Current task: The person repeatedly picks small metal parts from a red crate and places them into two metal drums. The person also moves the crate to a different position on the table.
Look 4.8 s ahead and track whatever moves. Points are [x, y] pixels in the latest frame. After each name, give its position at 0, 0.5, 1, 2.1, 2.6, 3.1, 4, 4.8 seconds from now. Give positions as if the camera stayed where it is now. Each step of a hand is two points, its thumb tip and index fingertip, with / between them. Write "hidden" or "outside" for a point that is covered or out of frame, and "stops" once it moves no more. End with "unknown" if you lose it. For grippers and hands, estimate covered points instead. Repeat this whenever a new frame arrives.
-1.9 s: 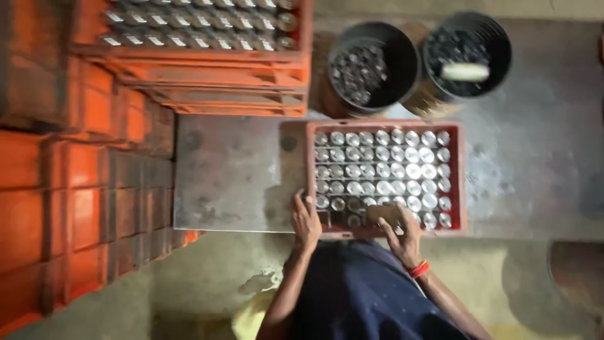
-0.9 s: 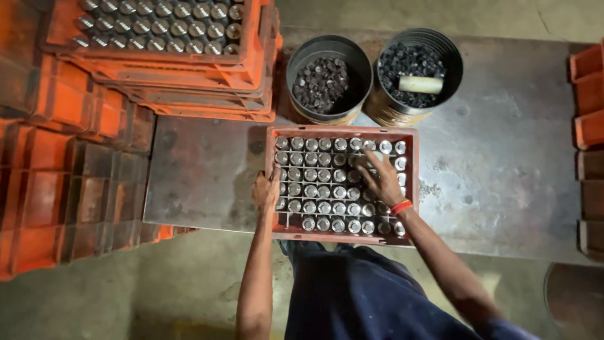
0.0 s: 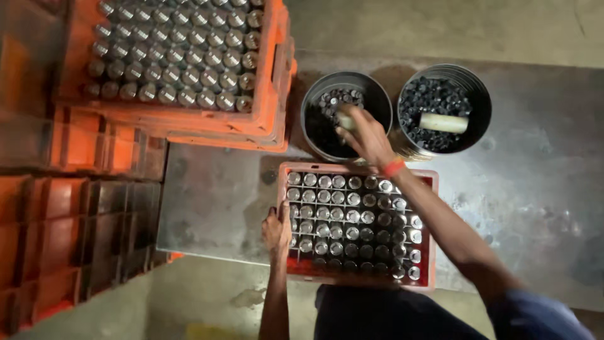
faded red crate of metal parts: [357, 225] [337, 228] [378, 225] outside outside outside outside hidden
left hand: [285, 205]/[276, 212] [275, 206]/[272, 203] [367, 154]/[356, 147] outside outside outside outside unknown
right hand: [336, 133]/[341, 112] [415, 228]/[429, 221] [396, 230]/[402, 229] outside outside outside outside [414, 314]/[406, 283]

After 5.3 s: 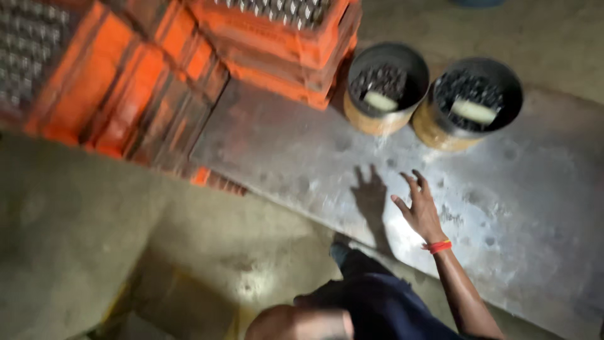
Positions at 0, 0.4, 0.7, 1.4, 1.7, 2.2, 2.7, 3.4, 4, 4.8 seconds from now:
orange crate of metal parts: [274, 9] [274, 9] [274, 9] [274, 9] [274, 9] [293, 7] [299, 31] [314, 162] [371, 228] [421, 208]
metal drum of brownish caps: [386, 85] [387, 90] [408, 89] [449, 84] [441, 80] stops
metal drum of black caps: [474, 100] [475, 106] [504, 113] [539, 112] [528, 104] stops
short white plastic rod: [380, 101] [380, 101] [407, 100] [443, 100] [437, 99] stops
left hand: outside [367, 115]/[347, 106] [391, 124]/[377, 110] [425, 113]/[410, 97] [327, 110]/[329, 109] outside outside [259, 131]/[243, 131] [312, 198]/[313, 195] [357, 183]/[356, 183]
right hand: [395, 200]/[405, 176] [453, 135]/[455, 132] [497, 151]/[491, 144] [534, 148]/[533, 134] [453, 133]/[458, 126] [371, 20]/[363, 22] [374, 68]/[365, 71] [392, 211]/[388, 204] [436, 266]/[438, 269] [516, 215]/[524, 219]

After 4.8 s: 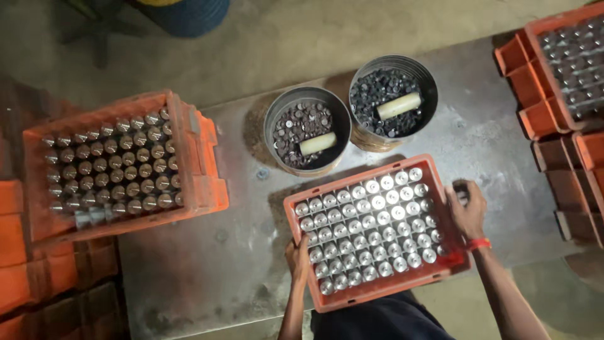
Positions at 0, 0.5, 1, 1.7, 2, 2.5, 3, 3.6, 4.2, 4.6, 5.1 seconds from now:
metal drum of black caps: [393, 100] [391, 95] [389, 99] [391, 127] stops
handful of small black caps: hidden hidden hidden hidden [359, 258] [339, 277] [315, 296] [335, 289] [350, 282] [347, 286] [362, 282]
left hand: [306, 236]/[306, 233] [304, 227]/[303, 226] [297, 221]/[295, 225] [288, 227]/[277, 228] [343, 244]/[354, 240] [328, 266]/[337, 267] [299, 287]/[306, 283] [326, 275]/[330, 273] [338, 267]/[349, 266] [333, 272]/[344, 264] [349, 263]/[356, 267]
right hand: [447, 186]/[455, 183] [382, 121]/[380, 112] [370, 117]/[372, 111] [391, 132]/[386, 142] [356, 247]/[352, 249] [344, 246]/[339, 243] [329, 277]/[326, 272] [346, 277]/[344, 274] [363, 267]/[359, 261] [357, 272]/[354, 267] [378, 260]/[376, 257]

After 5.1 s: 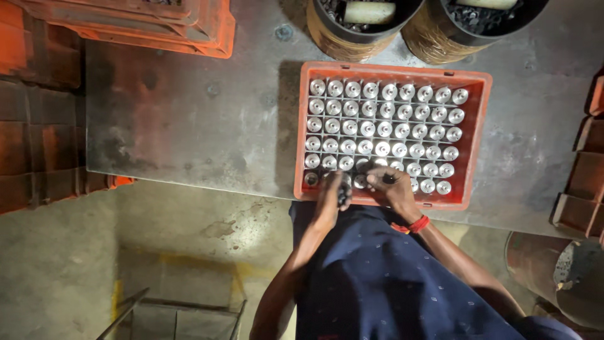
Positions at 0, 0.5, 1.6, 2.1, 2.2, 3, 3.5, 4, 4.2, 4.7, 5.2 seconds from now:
handful of small black caps: [343, 193] [347, 192] [368, 193] [361, 192] [370, 191] [380, 191] [379, 192] [379, 192] [368, 189] [368, 192] [292, 185]
left hand: [338, 171]/[343, 177] [345, 173]/[345, 173] [371, 175]/[377, 175] [364, 173]/[373, 171] [376, 180]/[379, 173] [384, 181]/[387, 174] [376, 171]/[377, 177] [386, 175]/[387, 180] [368, 171]/[372, 176] [372, 181]/[377, 171] [284, 175]/[288, 172]
right hand: [368, 177]/[367, 175] [369, 176]/[367, 172] [386, 183]/[384, 176] [385, 183]/[386, 179] [398, 176]/[397, 169] [406, 180]/[404, 170] [411, 193]/[413, 187] [424, 188]/[425, 179] [439, 200]/[435, 187] [398, 187]/[396, 177] [327, 172]/[319, 160]

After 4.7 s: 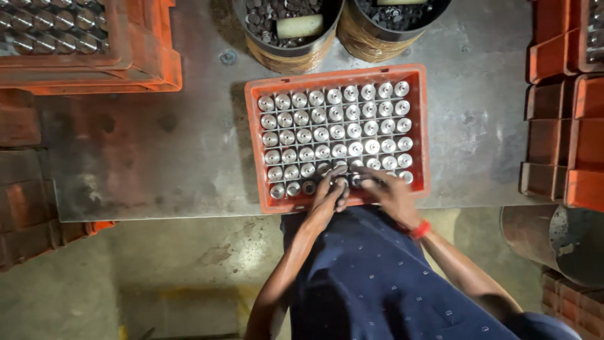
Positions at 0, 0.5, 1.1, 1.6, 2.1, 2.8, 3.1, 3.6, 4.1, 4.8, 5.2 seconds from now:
metal drum of black caps: [393, 13] [393, 13] [393, 13] [393, 13] [393, 13] [393, 13] [393, 13] outside stops
handful of small black caps: [340, 194] [266, 200] [297, 196] hidden hidden hidden hidden hidden hidden [273, 190] [286, 179]
left hand: [342, 182]/[345, 171] [257, 191]/[260, 188] [287, 181]/[295, 178] [283, 179]/[295, 176] [290, 181]/[293, 182] [268, 180]/[271, 178] [259, 182]/[262, 180] [265, 171]/[268, 170] [296, 163]/[314, 155] [262, 175]/[270, 169] [279, 166]/[282, 158]
right hand: [366, 184]/[363, 174] [298, 181]/[288, 171] [308, 175]/[305, 168] [305, 183]/[299, 162] [321, 192]/[314, 171] outside outside outside [291, 181]/[292, 176] [285, 148]/[281, 145] [288, 166]/[283, 160]

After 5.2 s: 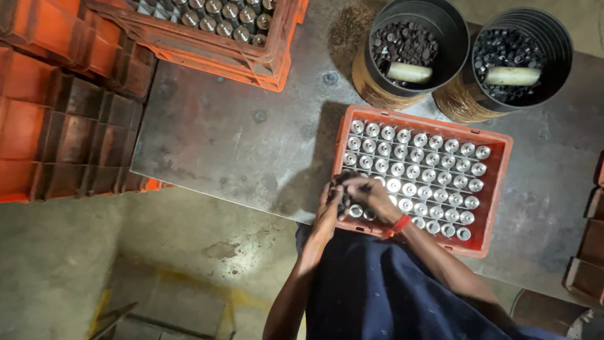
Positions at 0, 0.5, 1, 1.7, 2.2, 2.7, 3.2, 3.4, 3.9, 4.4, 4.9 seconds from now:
left hand: [340, 187]/[343, 180] [334, 186]/[337, 185] [327, 178]/[332, 175] [329, 177]/[340, 176] [324, 175]/[335, 184] [341, 188]/[344, 188] [337, 182]/[345, 180] [355, 189]/[358, 183] [338, 180]/[346, 174] [341, 181]/[343, 180] [356, 178]/[357, 174]
right hand: [348, 189]/[343, 182] [349, 158]/[349, 153] [357, 145]/[361, 141] [360, 147]/[360, 141] [358, 130]/[350, 124] [360, 188]/[358, 182] [364, 190]/[361, 176] [359, 190]/[354, 183] [369, 171]/[363, 157] [373, 154]/[368, 145] [360, 186]/[354, 185]

